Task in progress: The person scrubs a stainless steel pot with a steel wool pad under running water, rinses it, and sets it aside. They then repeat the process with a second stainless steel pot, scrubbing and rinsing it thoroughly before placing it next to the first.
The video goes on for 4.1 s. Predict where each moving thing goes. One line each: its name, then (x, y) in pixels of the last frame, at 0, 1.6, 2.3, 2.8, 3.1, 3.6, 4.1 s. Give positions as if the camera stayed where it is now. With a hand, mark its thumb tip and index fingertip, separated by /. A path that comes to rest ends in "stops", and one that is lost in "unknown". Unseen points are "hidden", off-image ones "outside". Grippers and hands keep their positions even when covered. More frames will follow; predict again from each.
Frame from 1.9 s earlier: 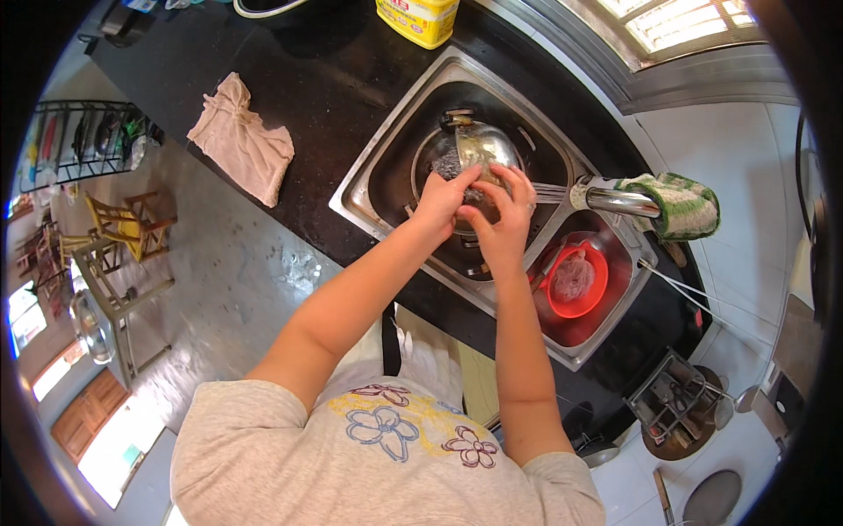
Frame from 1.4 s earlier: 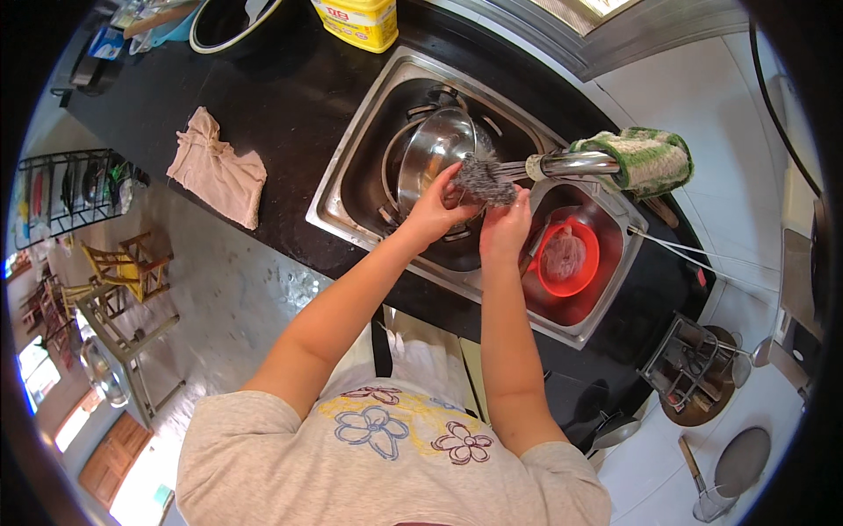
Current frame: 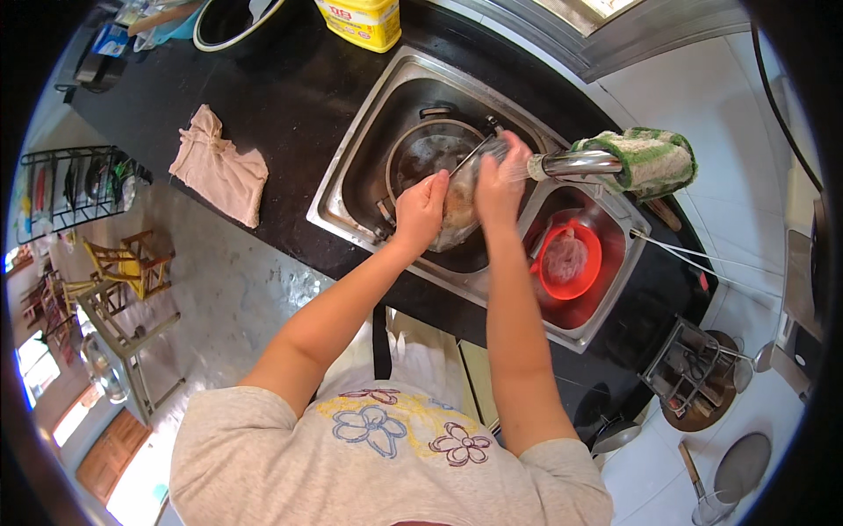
stainless steel pot with two handles: (461, 200) (466, 193) (442, 177) (442, 183) (442, 155) (458, 157) (441, 152)
steel wool pad: (493, 150) (468, 170) (447, 188) (479, 177) (477, 168) (473, 153) (469, 136)
left hand: (441, 172)/(443, 194) (444, 172)/(452, 194) (393, 155)/(418, 171) (387, 160)/(412, 166) (410, 138)/(436, 144) (442, 162)/(463, 175) (405, 144)/(430, 151)
right hand: (481, 160)/(494, 141) (471, 177)/(474, 158) (459, 188)/(464, 153) (478, 180)/(472, 157) (441, 172)/(445, 143) (460, 177)/(455, 153) (460, 155)/(463, 125)

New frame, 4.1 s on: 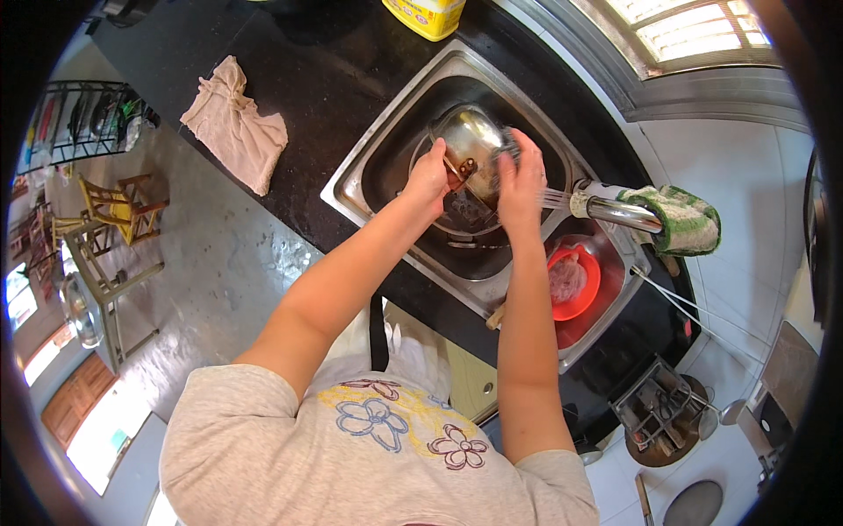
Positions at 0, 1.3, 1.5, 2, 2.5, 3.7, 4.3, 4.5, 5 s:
stainless steel pot with two handles: (473, 155) (461, 187) (466, 184) (482, 174) (503, 211) (474, 192) (468, 189) (456, 187) (450, 189)
steel wool pad: (508, 149) hidden hidden (518, 214) (524, 167) (514, 172) (537, 166) (514, 163) (516, 158)
left hand: (438, 139)/(461, 151) (390, 153)/(416, 168) (397, 144)/(412, 160) (516, 187)/(521, 161) (518, 170)/(530, 155) (494, 154)/(472, 147) (423, 149)/(421, 173) (409, 149)/(409, 168) (411, 151)/(413, 172)
right hand: (495, 165)/(505, 135) (543, 179)/(519, 178) (552, 191)/(533, 183) (536, 211)/(524, 207) (538, 156)/(526, 166) (518, 170)/(520, 165) (526, 172)/(541, 164) (514, 171)/(527, 155) (514, 163)/(531, 149)

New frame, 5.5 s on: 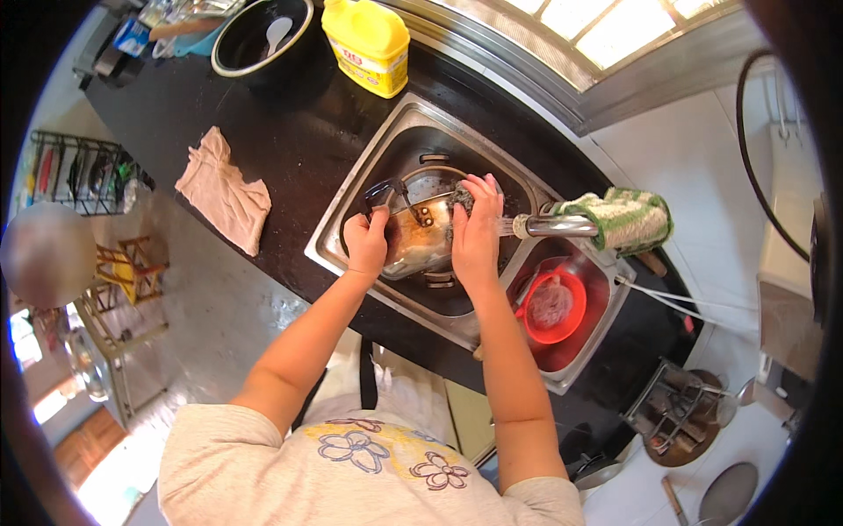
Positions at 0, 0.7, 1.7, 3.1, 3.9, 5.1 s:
stainless steel pot with two handles: (424, 234) (430, 236) (437, 226) (460, 198) (468, 218) (461, 227)
steel wool pad: (464, 197) (464, 195) (437, 230) (485, 264) (446, 227) hidden
left hand: (385, 205)/(391, 229) (388, 211)/(399, 231) (392, 208)/(406, 225) (474, 231)/(475, 221) (431, 199)/(450, 233) (412, 243)/(403, 213)
right hand: (466, 201)/(476, 180) (461, 205)/(471, 187) (441, 234)/(444, 213) (492, 249)/(483, 244) (444, 242)/(446, 225) (520, 256)/(529, 237)

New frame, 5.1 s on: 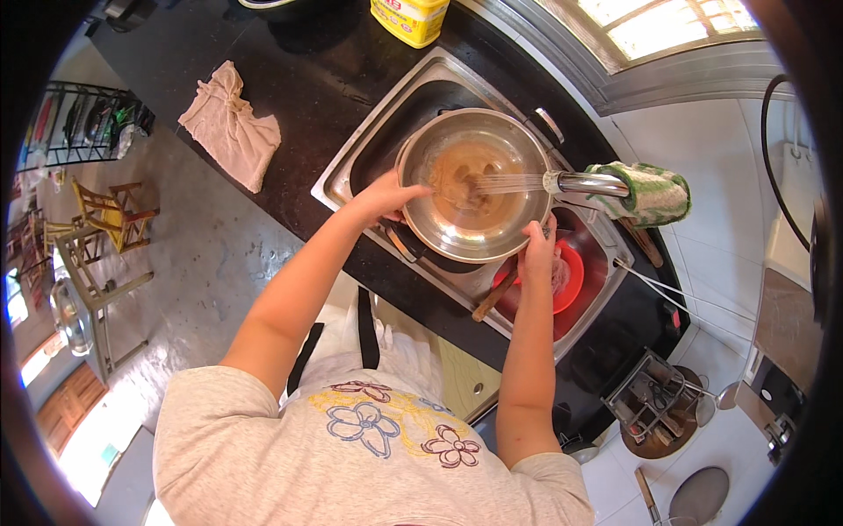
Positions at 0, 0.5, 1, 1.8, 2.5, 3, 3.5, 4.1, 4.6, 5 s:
stainless steel pot with two handles: (474, 185) (461, 182) (475, 202) (460, 164) (472, 170) (471, 118) (431, 118) (309, 118) (291, 85) (291, 85)
steel wool pad: hidden (562, 207) (458, 152) (412, 178) (429, 143) (440, 182) (470, 187) (506, 213) (428, 218) (444, 112)
left hand: (425, 194)/(417, 164) (418, 226)/(424, 216) (419, 237)/(420, 214) (416, 211)/(408, 180) (420, 211)/(406, 171) (403, 172)/(376, 117) (364, 165)/(335, 115) (304, 173)/(313, 173) (417, 203)/(413, 189) (457, 123)/(457, 109)
right hand: (529, 223)/(538, 206) (534, 201)/(555, 192) (454, 159)/(467, 147) (401, 185)/(408, 173) (428, 149)/(434, 140) (441, 176)/(445, 163) (475, 185)/(471, 174) (515, 201)/(515, 190) (431, 211)/(448, 200) (595, 230)/(591, 224)

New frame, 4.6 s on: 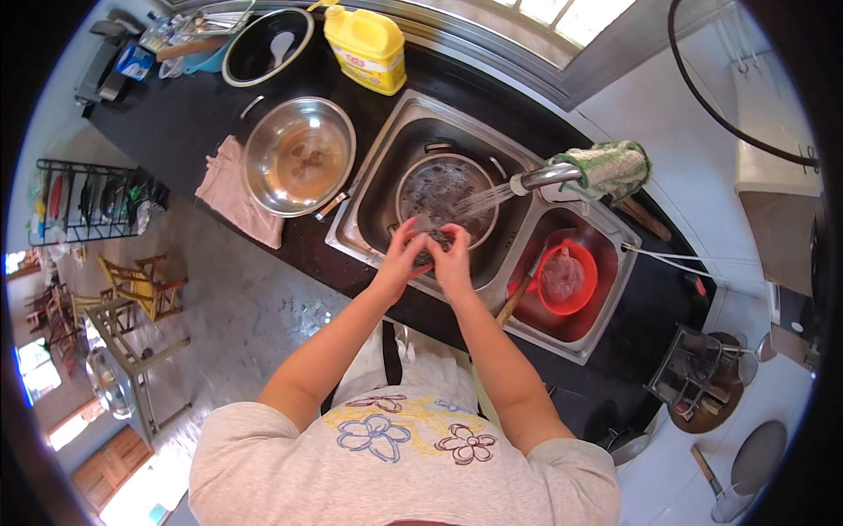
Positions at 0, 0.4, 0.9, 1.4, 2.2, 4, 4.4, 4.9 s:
steel wool pad: (429, 245) (422, 147) (364, 126) (350, 127) stops
stainless steel pot with two handles: (447, 201) (447, 201) (447, 201) (447, 201) (449, 200) (400, 180) (390, 168) (252, 138)
stainless steel pot with two handles: hidden hidden hidden hidden hidden (464, 217) (449, 241) (342, 194)
left hand: (417, 233)/(413, 222) (437, 154)/(435, 141) (364, 139)/(367, 119) (406, 197)/(404, 172) (413, 231)/(410, 222) (401, 247)/(421, 248) (370, 244)/(373, 240) (242, 210)/(233, 200)
right hand: (433, 238)/(446, 225) (594, 219)/(589, 214) (596, 217)/(591, 209) (488, 227)/(501, 219) (493, 180)/(498, 168) (485, 198)/(479, 168) (491, 207)/(489, 177) (455, 159)/(457, 118)

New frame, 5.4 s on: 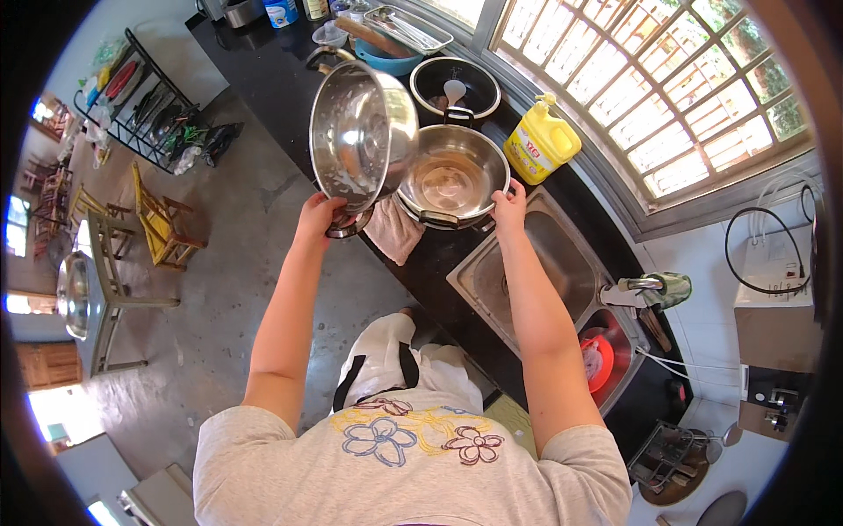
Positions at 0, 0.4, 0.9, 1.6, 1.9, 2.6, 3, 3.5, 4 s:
stainless steel pot with two handles: (362, 135) (459, 162) (528, 265) (556, 309) (554, 307) (540, 274) (544, 276) (557, 281) (545, 279)
left hand: (343, 198)/(342, 192) (394, 179)/(392, 164) (485, 238)/(486, 213) (511, 299)/(509, 286) (507, 298)/(508, 285) (504, 255)/(503, 237) (563, 301)/(552, 301) (545, 256)/(545, 277) (516, 244)/(524, 253)
right hand: (494, 192)/(507, 180) (515, 214)/(529, 202) (618, 311)/(612, 311) (614, 308)/(609, 305) (607, 307)/(596, 299) (572, 301)/(577, 289) (573, 276)/(571, 279) (578, 272)/(579, 264) (581, 287)/(572, 286)

